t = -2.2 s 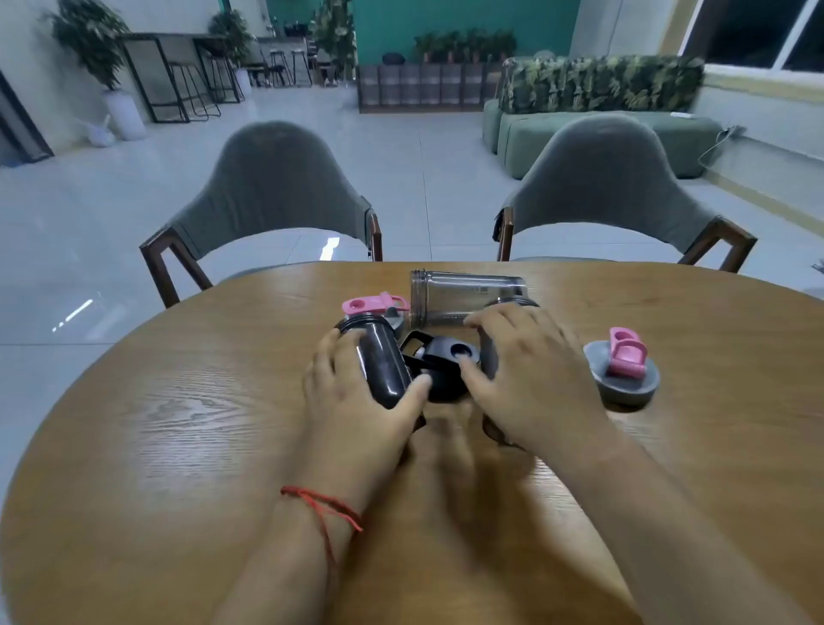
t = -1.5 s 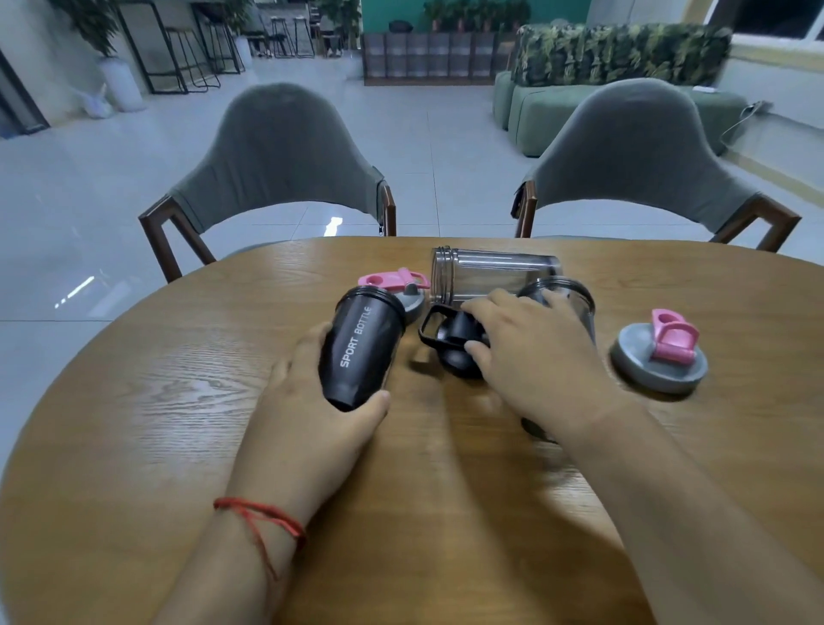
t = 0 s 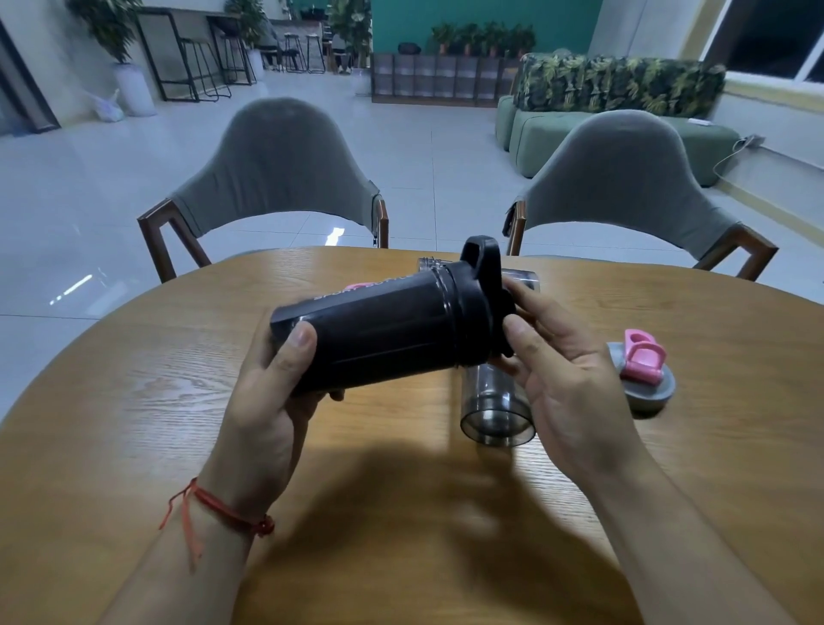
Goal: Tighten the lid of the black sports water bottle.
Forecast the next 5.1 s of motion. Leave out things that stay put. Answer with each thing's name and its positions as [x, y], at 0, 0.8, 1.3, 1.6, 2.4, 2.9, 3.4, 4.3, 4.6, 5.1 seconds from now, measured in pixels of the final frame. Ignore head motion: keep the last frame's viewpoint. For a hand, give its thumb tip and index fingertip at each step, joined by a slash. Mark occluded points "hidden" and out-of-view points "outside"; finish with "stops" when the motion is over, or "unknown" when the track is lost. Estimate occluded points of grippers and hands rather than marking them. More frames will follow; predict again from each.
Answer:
black sports bottle: [371, 335] [390, 359] [385, 354] [387, 354] [396, 366] [410, 359] [439, 380] [431, 391] [286, 330] [279, 347]
black bottle lid: [482, 307] [488, 317] [488, 317] [494, 326] [517, 360] [517, 352] [546, 355] [508, 351] [272, 259] [269, 281]
left hand: [317, 333]/[334, 311] [339, 333]/[349, 329] [356, 365]/[351, 327] [367, 384]/[348, 319] [383, 416]/[364, 328] [349, 309]/[388, 354] [402, 372]/[393, 312] [439, 451]/[419, 354] [326, 351]/[274, 324] [330, 374]/[248, 368]
right hand: [518, 325]/[502, 280] [517, 319]/[496, 294] [521, 319]/[495, 295] [509, 309]/[499, 325] [518, 303]/[497, 337] [536, 299]/[517, 323] [547, 284]/[511, 317] [511, 271]/[499, 318] [534, 293]/[526, 302] [554, 330]/[550, 337]

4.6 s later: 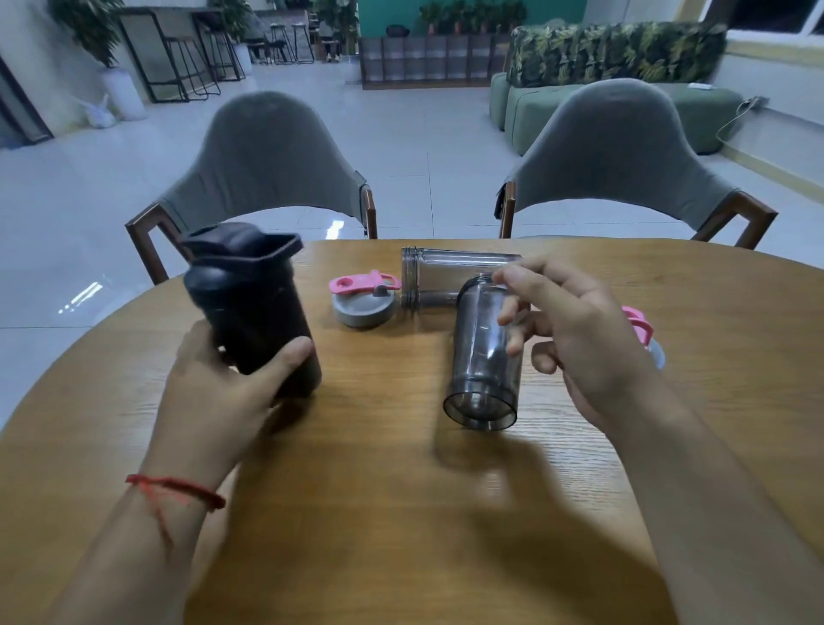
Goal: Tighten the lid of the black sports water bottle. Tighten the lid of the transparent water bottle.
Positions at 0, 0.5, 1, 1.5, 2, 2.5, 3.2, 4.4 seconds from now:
black sports bottle: [261, 329] [255, 345] [264, 357] stops
black bottle lid: [238, 258] [237, 281] stops
transparent shaker bottle: [485, 352] [485, 352] [485, 352] [457, 362] [440, 371] [443, 372] [462, 365] [483, 376]
grey lid with pink cap: [642, 338] [642, 338] [642, 338] [634, 335] [595, 362] [590, 364] [637, 355] [647, 366]
left hand: [305, 347]/[254, 322] [310, 369]/[231, 368] [494, 414]/[480, 347] [474, 409]/[447, 344] [433, 426]/[415, 346] [434, 426]/[419, 347] [451, 439]/[421, 353] [407, 362]/[425, 389]
right hand: [508, 276]/[501, 286] [533, 312]/[529, 319] [605, 370]/[606, 336] [617, 357]/[636, 307] [582, 353]/[613, 305] [566, 385]/[548, 330] [638, 303]/[603, 280] [618, 325]/[602, 284]

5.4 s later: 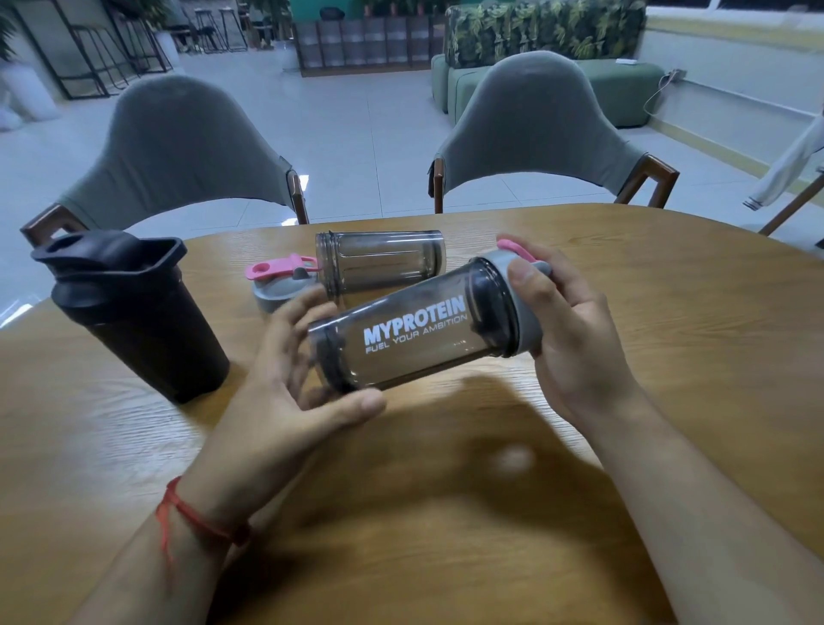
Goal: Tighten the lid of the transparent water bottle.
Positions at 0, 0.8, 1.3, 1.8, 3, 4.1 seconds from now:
transparent shaker bottle: [409, 329] [414, 334] [414, 334] [415, 341] [367, 322] [259, 337]
grey lid with pink cap: [518, 299] [512, 300] [514, 300] [511, 303] [399, 241] [224, 255]
left hand: [372, 396]/[333, 303] [332, 340]/[358, 355] [342, 353]/[358, 350] [354, 353]/[366, 363] [337, 366]/[295, 306] [249, 357]/[231, 355]
right hand: [516, 265]/[503, 238] [512, 267]/[503, 239] [516, 261]/[505, 238] [518, 268]/[502, 240] [340, 331]/[383, 272] [344, 337]/[352, 265]

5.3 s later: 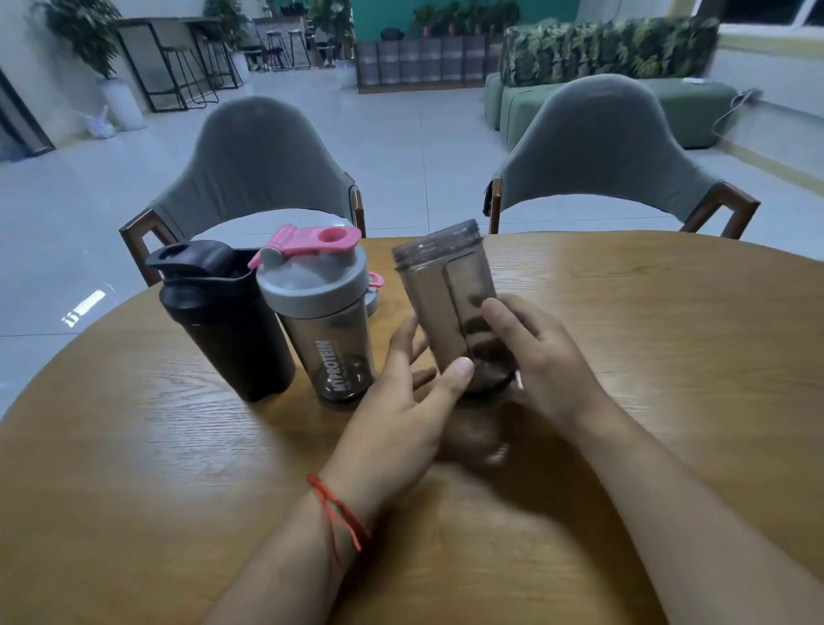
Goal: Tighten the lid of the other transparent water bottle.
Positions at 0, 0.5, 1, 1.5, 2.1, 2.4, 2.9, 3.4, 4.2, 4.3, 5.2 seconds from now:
transparent shaker bottle: [455, 307] [450, 312] [460, 315] [471, 332] [503, 355] [509, 351] [503, 353] [503, 361] [490, 356] [493, 358] [505, 393]
grey lid with pink cap: [372, 291] [372, 291] [416, 271] [592, 342] [650, 300] [668, 306] [656, 313] [655, 323] [641, 300] [658, 302] [777, 348]
left hand: [467, 364]/[421, 301] [449, 361]/[410, 290] [455, 365]/[413, 290] [468, 379]/[428, 292] [483, 418]/[453, 339] [486, 415]/[448, 337] [476, 421]/[458, 343] [479, 425]/[453, 340] [429, 361]/[432, 364] [433, 366]/[432, 360] [443, 358]/[465, 387]

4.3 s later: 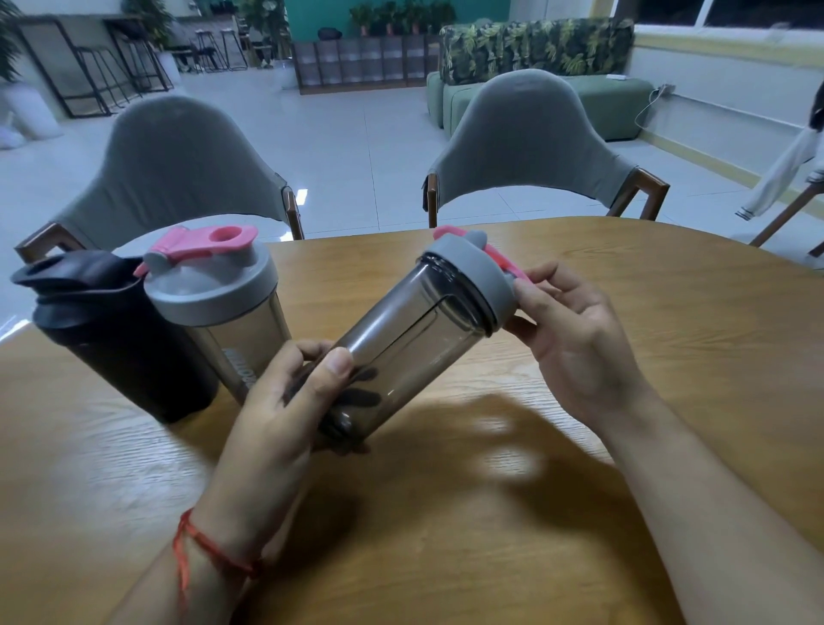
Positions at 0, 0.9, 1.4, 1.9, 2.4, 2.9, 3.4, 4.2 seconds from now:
transparent shaker bottle: [400, 350] [416, 386] [437, 380] [438, 372] [441, 376] [438, 371] [437, 372] [409, 326]
grey lid with pink cap: [476, 274] [516, 317] [515, 335] [530, 312] [521, 340] [528, 316] [522, 315] [492, 243]
left hand: [341, 365]/[353, 360] [357, 356]/[389, 383] [433, 441]/[405, 366] [369, 349]/[405, 397] [412, 431]/[415, 370] [377, 357]/[404, 375] [410, 413]/[393, 375] [406, 402]/[340, 319]
right hand: [509, 279]/[513, 297] [519, 290]/[513, 274] [492, 279]/[491, 298] [541, 286]/[541, 262] [502, 279]/[490, 305] [541, 288]/[542, 268] [527, 268]/[527, 278] [503, 252]/[467, 253]

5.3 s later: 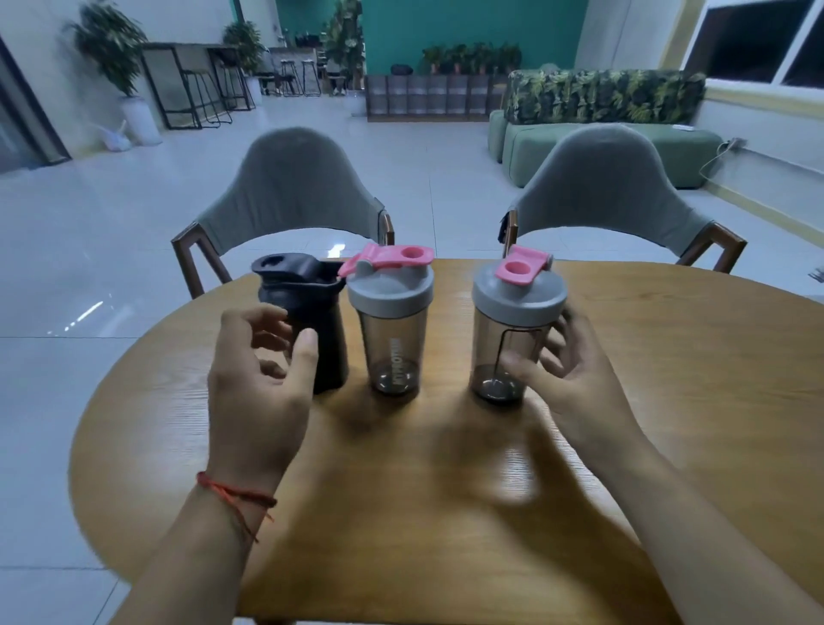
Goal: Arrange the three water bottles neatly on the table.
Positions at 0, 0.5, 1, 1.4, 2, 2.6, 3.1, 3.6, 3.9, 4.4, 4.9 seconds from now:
black sports bottle: [317, 341] [305, 338] [202, 313] [169, 297] [222, 271] [215, 271] [223, 269] stops
black bottle lid: [299, 277] [307, 276] [213, 255] [181, 230] [208, 225] [203, 217] [210, 218] stops
transparent shaker bottle: [393, 348] [393, 348] [393, 348] [393, 348] [393, 348] [393, 348] [393, 348] [392, 348] [392, 339] [310, 254] [301, 262]
grey lid with pink cap: [390, 280] [390, 280] [390, 280] [390, 280] [390, 280] [390, 280] [390, 280] [381, 276] [375, 266] [290, 198] [279, 203]
transparent shaker bottle: [507, 357] [493, 366] stops
grey lid with pink cap: [519, 289] [475, 280] [475, 280] [475, 280] [475, 280] [475, 280] [475, 280] [475, 280] [475, 280] hidden hidden
left hand: [308, 334]/[278, 318] [334, 348]/[289, 312] [255, 329]/[178, 302] [216, 322]/[156, 280] [216, 335]/[201, 318] [231, 349]/[233, 326] [275, 341]/[277, 318] [303, 362]/[306, 324] [288, 354]/[285, 318] [238, 337]/[231, 312] [237, 331]/[231, 307]
right hand: [503, 354]/[543, 293] [473, 306]/[487, 256] [124, 288]/[201, 249] [152, 276]/[150, 224] [218, 251]/[205, 217] [214, 239]/[195, 190] [301, 232]/[315, 201] [354, 318]/[333, 255] [359, 311]/[349, 252] [279, 232]/[285, 185] [263, 231]/[276, 190]

